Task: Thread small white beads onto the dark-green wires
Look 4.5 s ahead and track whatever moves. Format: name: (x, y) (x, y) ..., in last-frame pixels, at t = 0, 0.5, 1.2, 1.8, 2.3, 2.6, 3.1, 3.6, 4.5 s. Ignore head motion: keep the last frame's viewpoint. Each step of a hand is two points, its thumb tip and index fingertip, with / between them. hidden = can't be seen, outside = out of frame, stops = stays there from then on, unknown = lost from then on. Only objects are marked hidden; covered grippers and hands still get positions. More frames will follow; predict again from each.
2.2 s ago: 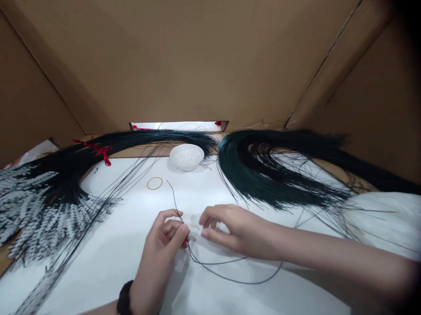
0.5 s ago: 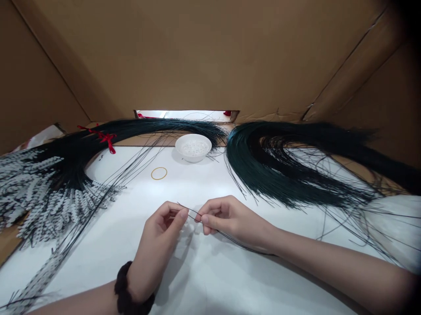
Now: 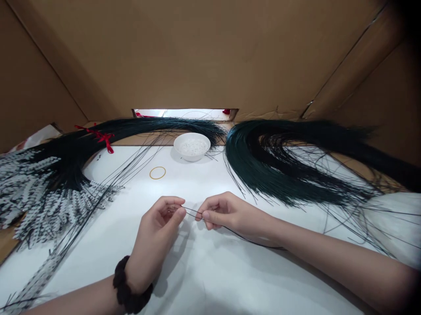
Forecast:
single dark-green wire: (234, 233) (193, 210) (200, 207) (245, 191) (246, 201) (255, 207) (257, 209) (256, 207) (262, 208)
left hand: (186, 208)/(184, 204) (186, 207)/(186, 208) (187, 209)/(186, 217) (187, 212)/(184, 220) (191, 211)/(187, 221) (193, 214)/(189, 223) (191, 216)/(189, 224) (191, 216)/(192, 220) (195, 224)/(197, 234)
right hand: (201, 215)/(196, 222) (209, 211)/(200, 216) (211, 199)/(211, 206) (322, 151)/(338, 160) (193, 221)/(193, 215) (196, 218)/(195, 223) (199, 217)/(196, 221) (200, 220)/(195, 221) (205, 226)/(199, 234)

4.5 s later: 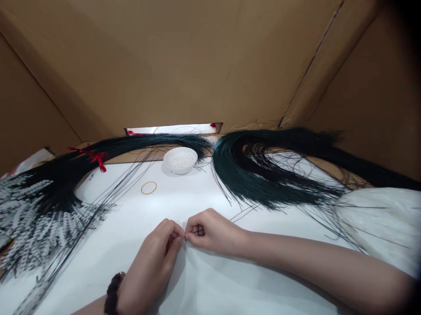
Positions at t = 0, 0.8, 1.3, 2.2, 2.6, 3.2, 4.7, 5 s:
left hand: (182, 235)/(184, 245) (178, 178)/(181, 178) (189, 161)/(188, 159) (197, 182)/(197, 185) (195, 189)/(199, 191) (191, 154)/(189, 158) (191, 157)/(191, 155) unknown
right hand: (192, 236)/(188, 245) (192, 219)/(184, 227) (187, 226)/(179, 229) (186, 228)/(179, 232) stops

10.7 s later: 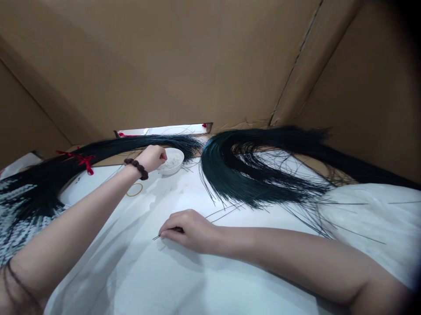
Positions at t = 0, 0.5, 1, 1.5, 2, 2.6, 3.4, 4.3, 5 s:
left hand: (165, 159)/(166, 163) (167, 186)/(168, 188) (167, 190)/(168, 193) (156, 193)/(159, 190) (169, 194)/(170, 187) (184, 193)/(186, 186) (184, 184)/(182, 189) (180, 185)/(176, 186) (171, 191)/(167, 199)
right hand: (164, 234)/(159, 238) (164, 233)/(158, 238) (163, 233)/(159, 238) (163, 234)/(158, 239) (163, 233)/(158, 238) (164, 233)/(158, 239) (163, 234)/(158, 239) (163, 235)/(159, 239) (169, 224)/(167, 234)

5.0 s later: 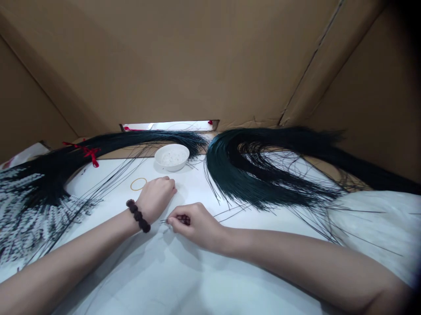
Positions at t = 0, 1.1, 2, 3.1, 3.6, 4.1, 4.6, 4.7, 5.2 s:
single dark-green wire: (227, 214) (225, 218) (224, 219) (225, 219) (225, 220) (225, 220) (233, 221) (236, 221) (242, 220)
left hand: (175, 187)/(171, 195) (166, 218)/(166, 218) (167, 222)/(169, 221) (167, 224)/(169, 225) (167, 224)/(169, 224) (166, 226)/(168, 228) (163, 218)/(172, 203) (161, 205)/(169, 192) (175, 185)/(177, 188)
right hand: (173, 221)/(170, 230) (171, 224)/(169, 229) (174, 225)/(169, 230) (172, 223)/(170, 230) (173, 226)/(170, 231) (171, 226)/(170, 232) (171, 218)/(172, 221) stops

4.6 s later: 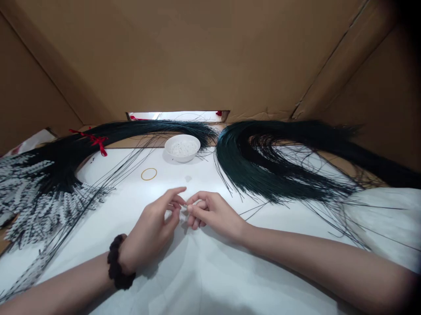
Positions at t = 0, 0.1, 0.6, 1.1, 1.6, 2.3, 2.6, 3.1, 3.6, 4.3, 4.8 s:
single dark-green wire: (252, 213) (255, 213) (261, 211) (256, 210) (255, 210) (255, 210) (255, 210) (256, 210) stops
left hand: (179, 207)/(187, 193) (176, 195)/(183, 182) (188, 175)/(189, 179) (185, 201)/(186, 201) (188, 202)/(190, 207) (189, 204)/(190, 207) stops

